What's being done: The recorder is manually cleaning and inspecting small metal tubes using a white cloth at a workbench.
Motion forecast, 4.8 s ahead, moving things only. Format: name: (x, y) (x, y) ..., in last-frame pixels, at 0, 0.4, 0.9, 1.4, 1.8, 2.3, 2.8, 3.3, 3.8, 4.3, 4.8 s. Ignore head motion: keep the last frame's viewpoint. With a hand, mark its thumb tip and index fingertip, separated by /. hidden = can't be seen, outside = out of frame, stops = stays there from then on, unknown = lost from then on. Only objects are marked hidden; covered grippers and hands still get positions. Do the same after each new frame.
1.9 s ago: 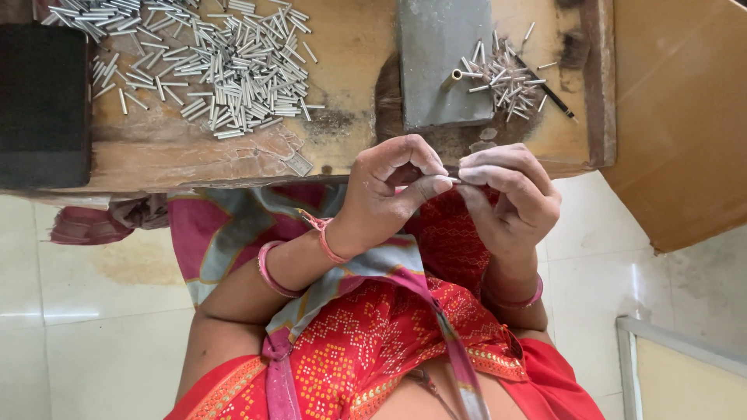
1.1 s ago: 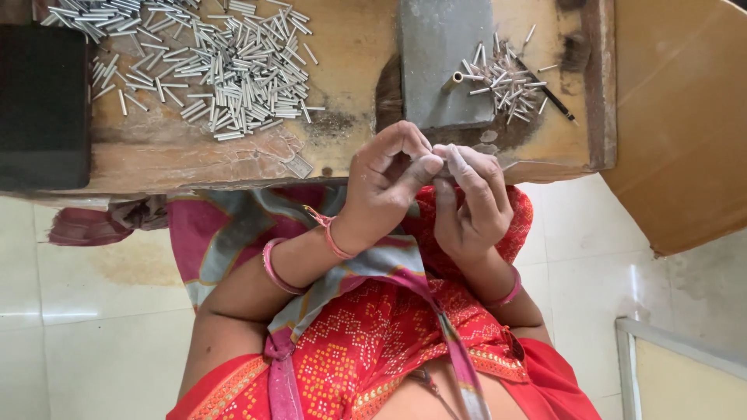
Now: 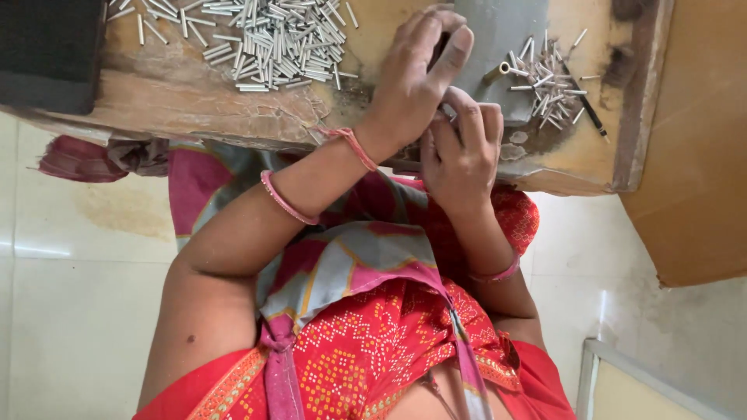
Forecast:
small silver metal tube: hidden hidden hidden hidden hidden hidden hidden (484, 150) (486, 166) (488, 183) (484, 191)
left hand: (465, 39)/(457, 23) (399, 13)/(439, 18) (414, 98)/(430, 79) (424, 110)/(427, 99) (467, 170)/(471, 159) (474, 175)/(470, 166) (369, 94)/(378, 79) (471, 156)/(487, 148) (479, 188)/(495, 159) (480, 188)/(484, 187) (477, 196)/(469, 190)
right hand: (427, 129)/(426, 113) (431, 118)/(431, 105) (443, 107)/(441, 97) (462, 105)/(467, 98) (479, 168)/(473, 157) (476, 174)/(494, 167) (480, 167)/(484, 162) (488, 162)/(489, 156) (504, 174)/(501, 168) (506, 193)/(511, 186) (500, 201)/(502, 194)

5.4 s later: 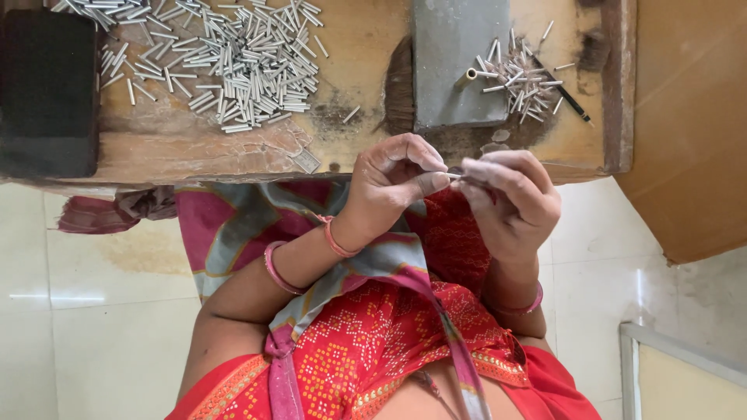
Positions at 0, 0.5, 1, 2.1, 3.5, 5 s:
small silver metal tube: (453, 176) (459, 180) (459, 182) (463, 189) hidden hidden
left hand: (444, 181)/(436, 173) (454, 182)/(444, 185) (455, 186)/(440, 179) (462, 195)/(443, 192) (407, 27)/(400, 22) (387, 109)/(387, 83)
right hand: (466, 183)/(476, 157) (467, 181)/(472, 175) (467, 182)/(479, 179) (466, 192)/(476, 194) (389, 133)/(390, 111) (425, 100)/(425, 94)

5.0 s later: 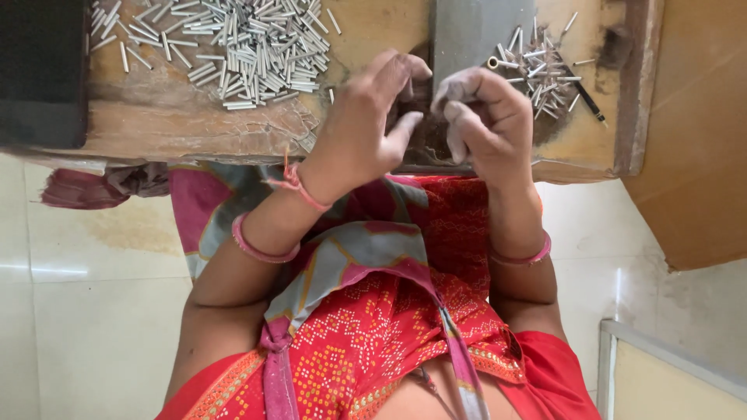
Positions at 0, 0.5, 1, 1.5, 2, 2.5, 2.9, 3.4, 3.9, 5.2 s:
small silver metal tube: (331, 96) (331, 96) (379, 109) (424, 122) (445, 142) (466, 163) (485, 181) (482, 185) (485, 180) (501, 201)
left hand: (413, 110)/(417, 83) (444, 134)/(437, 131) (356, 112)/(385, 86) (401, 130)/(418, 114) (463, 167)/(481, 147) (468, 194)/(478, 173) (469, 185)/(464, 179) (470, 191)/(460, 183) (473, 187)/(461, 178) (491, 205)/(478, 195)
right hand: (452, 105)/(452, 99) (447, 154)/(464, 130) (468, 153)/(472, 148) (459, 148)/(465, 142) (491, 155)/(486, 151) (478, 193)/(479, 177) (502, 189)/(503, 183) (494, 191)/(495, 185) (491, 181)/(498, 168) (500, 195)/(514, 196)

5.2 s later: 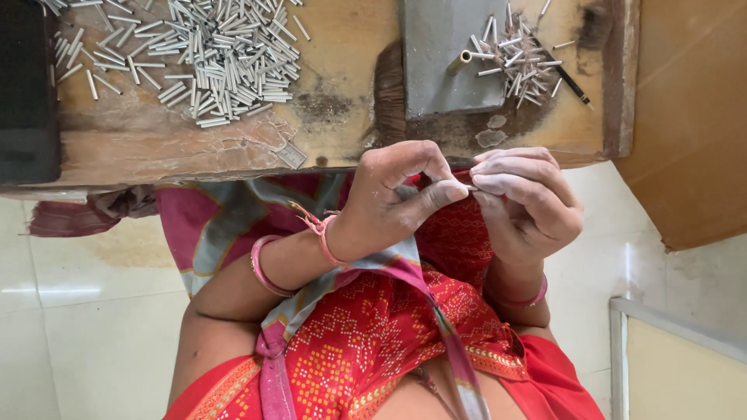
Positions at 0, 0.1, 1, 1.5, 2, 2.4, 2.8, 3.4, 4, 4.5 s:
small silver metal tube: (469, 188) (470, 189) (434, 105) (450, 47) hidden hidden hidden hidden hidden hidden
left hand: (462, 191)/(448, 183) (464, 190)/(444, 182) (417, 99)/(402, 103) (375, 53)/(366, 40) outside (369, 70)/(366, 52) (375, 98)/(374, 60) (421, 123)/(413, 127) (298, 25)/(302, 14) (370, 90)/(372, 75)
right hand: (470, 180)/(484, 180) (472, 182)/(484, 182) (446, 103)/(457, 104) (448, 54)/(452, 47) (382, 63)/(379, 48) (385, 68)/(384, 56) (421, 83)/(420, 77) (427, 130)/(441, 114) (440, 133)/(443, 126) (433, 127)/(436, 122)

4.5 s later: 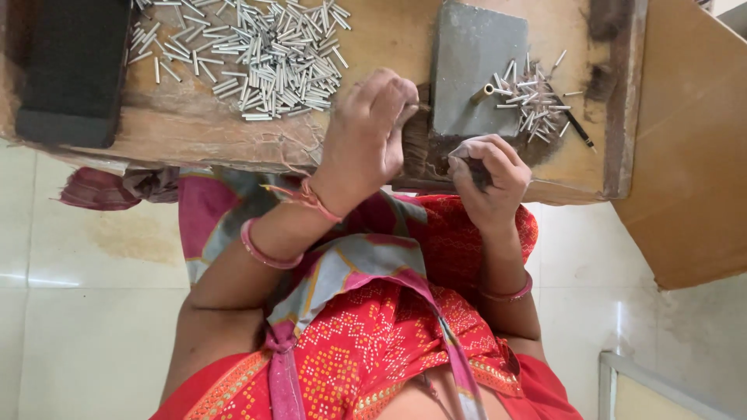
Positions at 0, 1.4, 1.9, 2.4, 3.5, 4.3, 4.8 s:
small silver metal tube: (412, 106) (465, 190) (463, 194) (464, 190) (474, 205) (481, 217) (487, 219)
left hand: (405, 112)/(410, 99) (458, 194)/(458, 188) (456, 199)/(447, 191) (455, 194)/(445, 187) (470, 207)/(457, 202) (476, 219)/(461, 209) (483, 218)/(467, 214)
right hand: (457, 156)/(461, 151) (484, 200)/(487, 192) (477, 203)/(478, 197) (465, 196)/(482, 168) (474, 204)/(486, 203) (483, 216)/(492, 215) (483, 219)/(496, 215)

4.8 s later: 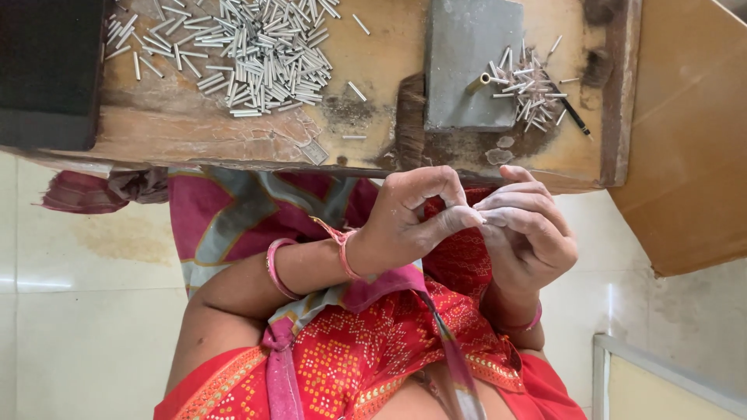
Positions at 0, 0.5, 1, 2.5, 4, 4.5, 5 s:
left hand: (476, 216)/(459, 212) (477, 217)/(458, 209) (478, 225)/(460, 215) (469, 234)/(450, 223) (406, 41)/(399, 38) (364, 92)/(377, 70) (373, 101)/(376, 91)
right hand: (475, 216)/(489, 212) (478, 214)/(490, 214) (480, 220)/(490, 219) (477, 226)/(476, 219) (426, 112)/(422, 102) (391, 95)/(389, 84) (409, 93)/(413, 85)

